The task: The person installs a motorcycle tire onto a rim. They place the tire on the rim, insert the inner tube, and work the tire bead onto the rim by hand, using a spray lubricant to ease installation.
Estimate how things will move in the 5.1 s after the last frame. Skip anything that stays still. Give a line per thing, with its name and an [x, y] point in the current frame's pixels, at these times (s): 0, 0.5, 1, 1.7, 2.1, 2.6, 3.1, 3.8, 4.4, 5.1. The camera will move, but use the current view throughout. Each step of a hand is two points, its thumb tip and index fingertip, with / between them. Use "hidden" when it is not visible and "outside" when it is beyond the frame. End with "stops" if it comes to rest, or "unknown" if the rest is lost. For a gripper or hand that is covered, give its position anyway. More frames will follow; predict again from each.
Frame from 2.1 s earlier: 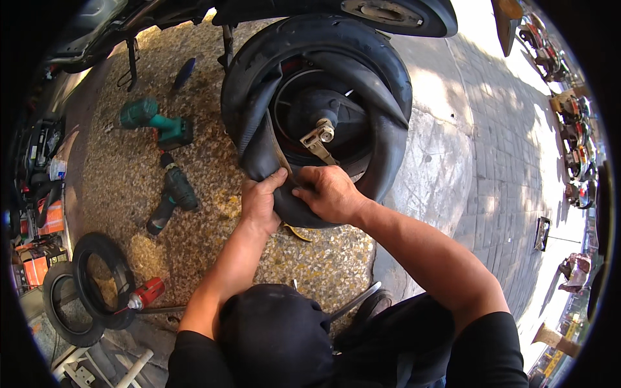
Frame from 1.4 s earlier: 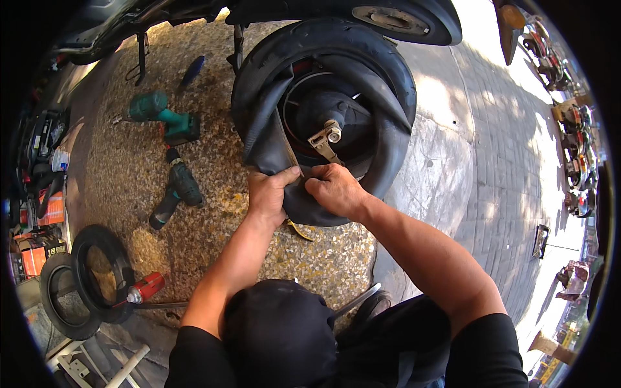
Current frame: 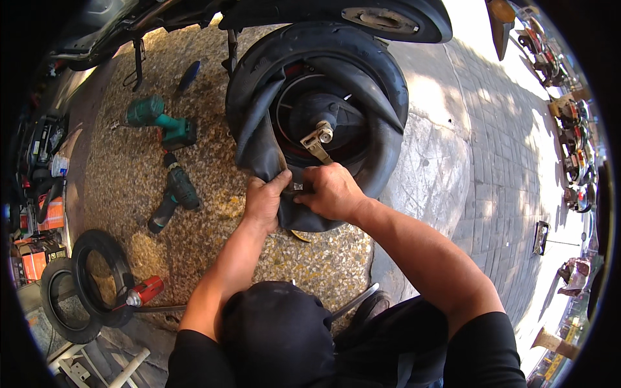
black rubber inner tube: [259, 152] [256, 151] [252, 153] [252, 156] [252, 155] [250, 156] [252, 156] [251, 156] [252, 150] [246, 133]
left hand: [289, 169]/[287, 169] [280, 167]/[275, 165] [320, 196]/[317, 192] [323, 195]/[318, 193] [318, 197]/[317, 192] [310, 190]/[306, 189] [310, 193]/[310, 186] [306, 195]/[306, 189] [289, 187]/[288, 174] [255, 155]/[257, 151]
right hand: [302, 199]/[310, 189] [335, 195]/[336, 190] [338, 193]/[340, 185] [335, 194]/[334, 188] [352, 189]/[351, 181] [353, 179]/[351, 171] [336, 190]/[332, 185] [335, 190]/[327, 186] [337, 195]/[334, 191] [265, 156]/[262, 160]

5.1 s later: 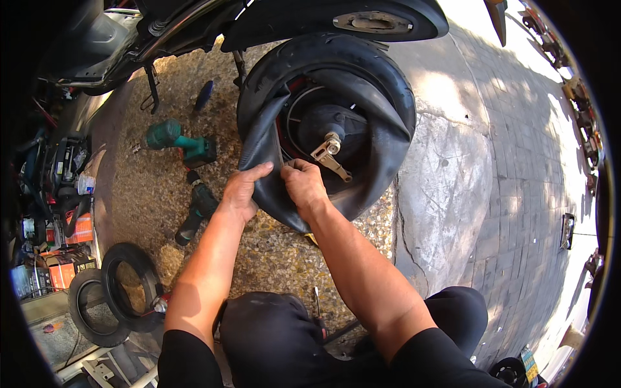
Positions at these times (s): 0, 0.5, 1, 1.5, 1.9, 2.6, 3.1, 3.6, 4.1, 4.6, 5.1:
left hand: [271, 168]/[273, 164] [276, 164]/[275, 160] [273, 164]/[272, 158] [273, 163]/[272, 157] [271, 164]/[272, 159] [272, 167]/[273, 164] [272, 165]/[272, 162] [276, 165]/[274, 166] [273, 160]/[273, 165] [280, 164]/[279, 169] [284, 171]/[282, 175]
right hand: [281, 168]/[278, 172] [280, 172]/[277, 173] [279, 171]/[281, 176] [279, 161]/[278, 165] [278, 162]/[275, 164] [275, 168]/[268, 173] [283, 191]/[282, 191] [276, 200]/[280, 191] [275, 190]/[285, 192] [285, 196]/[296, 197] [293, 202]/[296, 197]

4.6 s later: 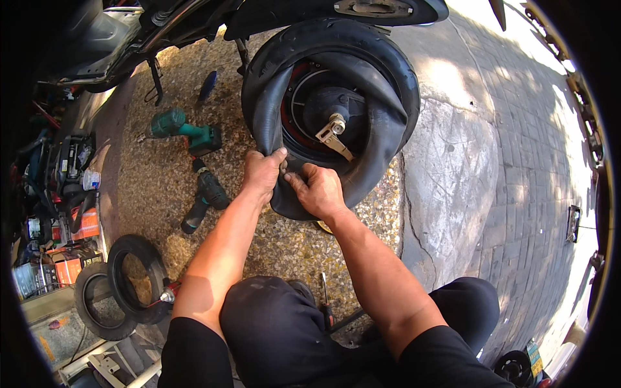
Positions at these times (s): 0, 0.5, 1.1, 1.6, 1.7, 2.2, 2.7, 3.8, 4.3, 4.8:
black rubber inner tube: [268, 126] [269, 133] [260, 124] [256, 122] [259, 123] [266, 133] [268, 129] [257, 105] [293, 132] [311, 134]
left hand: [285, 149]/[285, 154] [289, 155]/[287, 159] [272, 141]/[270, 154] [268, 139]/[268, 147] [273, 140]/[271, 147] [324, 146]/[319, 156] [321, 160]/[320, 170] [251, 75]/[253, 91] [281, 151]/[284, 150] [309, 169]/[298, 169]
right hand: [291, 181]/[302, 181] [299, 186]/[302, 181] [320, 197]/[319, 189] [316, 191]/[317, 183] [316, 187]/[318, 179] [324, 187]/[322, 178] [390, 119]/[393, 127] [263, 168]/[258, 176] [260, 178]/[263, 174] [337, 140]/[320, 143]

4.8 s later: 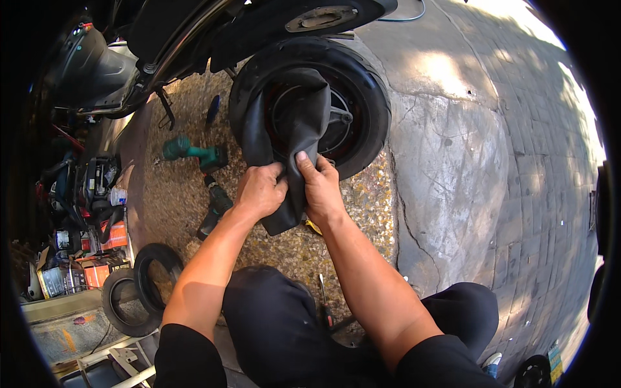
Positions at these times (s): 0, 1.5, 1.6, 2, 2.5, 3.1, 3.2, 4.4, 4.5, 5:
black rubber inner tube: [296, 145] [314, 170] [315, 170] [289, 175] [289, 175] [289, 175] [289, 175] [283, 170] [284, 169] [269, 144]
red spray lubricant can: hidden [182, 291] [187, 289] [186, 285] [212, 272] [218, 257] [214, 259] [204, 266] [207, 270] [189, 263]
left hand: [290, 178]/[283, 179] [211, 271]/[209, 278] [204, 278]/[203, 286] [200, 275]/[190, 282] [256, 272]/[241, 246] [263, 261]/[243, 239] [262, 264]/[243, 241] [211, 272]/[189, 265] [212, 275]/[190, 271] [279, 161]/[269, 154]
right hand: [309, 149]/[298, 154] [391, 116]/[401, 117] [394, 109]/[406, 109] [270, 173]/[271, 173] [258, 206]/[259, 212] [276, 189]/[272, 196] [277, 187]/[273, 194] [293, 171]/[294, 184] [303, 168]/[301, 178] [300, 160]/[294, 164]

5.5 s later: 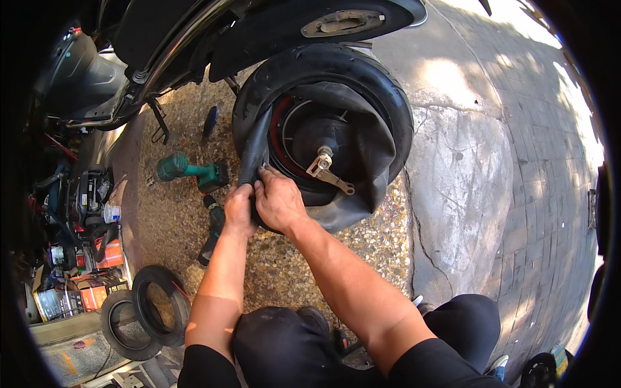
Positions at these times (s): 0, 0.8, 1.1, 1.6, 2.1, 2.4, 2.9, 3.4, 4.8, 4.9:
black rubber inner tube: [255, 155] [257, 175] [260, 185] [261, 191] [275, 191] [287, 188] [259, 194] stops
left hand: [251, 187]/[257, 178] [270, 199]/[271, 191] [268, 207]/[271, 202] [282, 222]/[280, 208] [318, 225]/[314, 214] [335, 219]/[335, 211] [297, 220]/[292, 205] [282, 219]/[279, 205] [288, 222]/[284, 222] [288, 223]/[283, 221]
right hand: [258, 183]/[262, 170] [276, 197]/[286, 203] [284, 217]/[297, 219] [304, 234]/[310, 226] [335, 225]/[335, 222] [358, 208]/[361, 204] [352, 227]/[345, 221] [334, 243]/[325, 228] [314, 263]/[302, 227] [317, 246]/[311, 225]

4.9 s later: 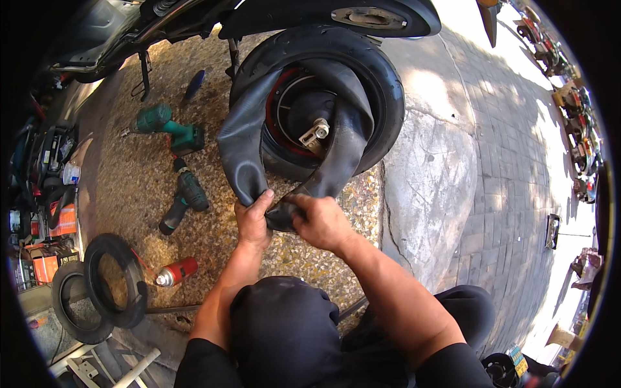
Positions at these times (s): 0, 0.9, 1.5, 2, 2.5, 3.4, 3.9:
left hand: [270, 190]/[264, 188] [279, 195]/[269, 189] [279, 199]/[272, 188] [279, 201]/[271, 189] [278, 199]/[270, 188] [311, 182]/[299, 141] [324, 188]/[315, 185]
right hand: [297, 217]/[291, 196] [295, 208]/[299, 202] [292, 208]/[290, 203] [300, 205]/[292, 203] [290, 207]/[290, 204] [347, 171]/[341, 164] [338, 183]/[334, 175]

